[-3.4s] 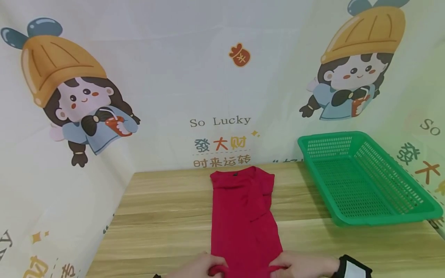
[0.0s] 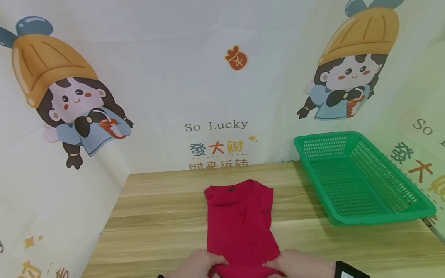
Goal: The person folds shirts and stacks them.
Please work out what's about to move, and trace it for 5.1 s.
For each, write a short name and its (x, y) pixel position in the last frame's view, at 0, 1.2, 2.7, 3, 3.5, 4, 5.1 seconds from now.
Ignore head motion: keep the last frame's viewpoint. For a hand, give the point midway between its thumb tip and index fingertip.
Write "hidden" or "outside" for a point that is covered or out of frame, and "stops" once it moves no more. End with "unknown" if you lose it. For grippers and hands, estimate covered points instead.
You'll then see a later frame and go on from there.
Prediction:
red shirt: (241, 229) (242, 233) (241, 233) (242, 235) (244, 247) (244, 243) (243, 235)
left hand: (219, 261) (223, 240) (223, 252) (222, 257) (217, 261) (213, 239) (215, 214)
right hand: (256, 269) (247, 227) (250, 249) (252, 255) (259, 263) (259, 234) (247, 210)

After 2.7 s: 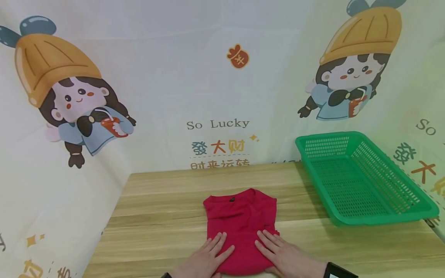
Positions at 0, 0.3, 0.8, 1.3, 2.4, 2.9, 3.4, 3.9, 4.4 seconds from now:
red shirt: (242, 233) (243, 234) (245, 247) (245, 243) (244, 235) (241, 233) (240, 229) (241, 230) (244, 233)
left hand: (224, 252) (223, 256) (218, 261) (214, 238) (216, 213) (226, 235) (225, 226) stops
right hand: (251, 249) (253, 255) (260, 263) (260, 234) (248, 210) (239, 235) (236, 229) (239, 229) (241, 228)

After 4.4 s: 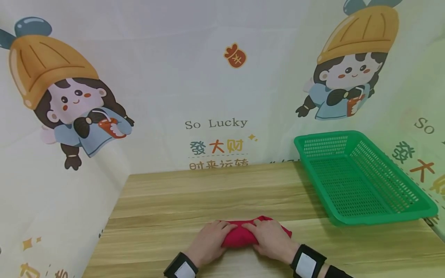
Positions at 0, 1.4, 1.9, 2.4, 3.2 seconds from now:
red shirt: (243, 233) (302, 175) (326, 170) (337, 178) hidden
left hand: (227, 229) (279, 167) (295, 166) (290, 180) (260, 189)
right hand: (240, 229) (295, 172) (318, 165) (333, 176) unknown

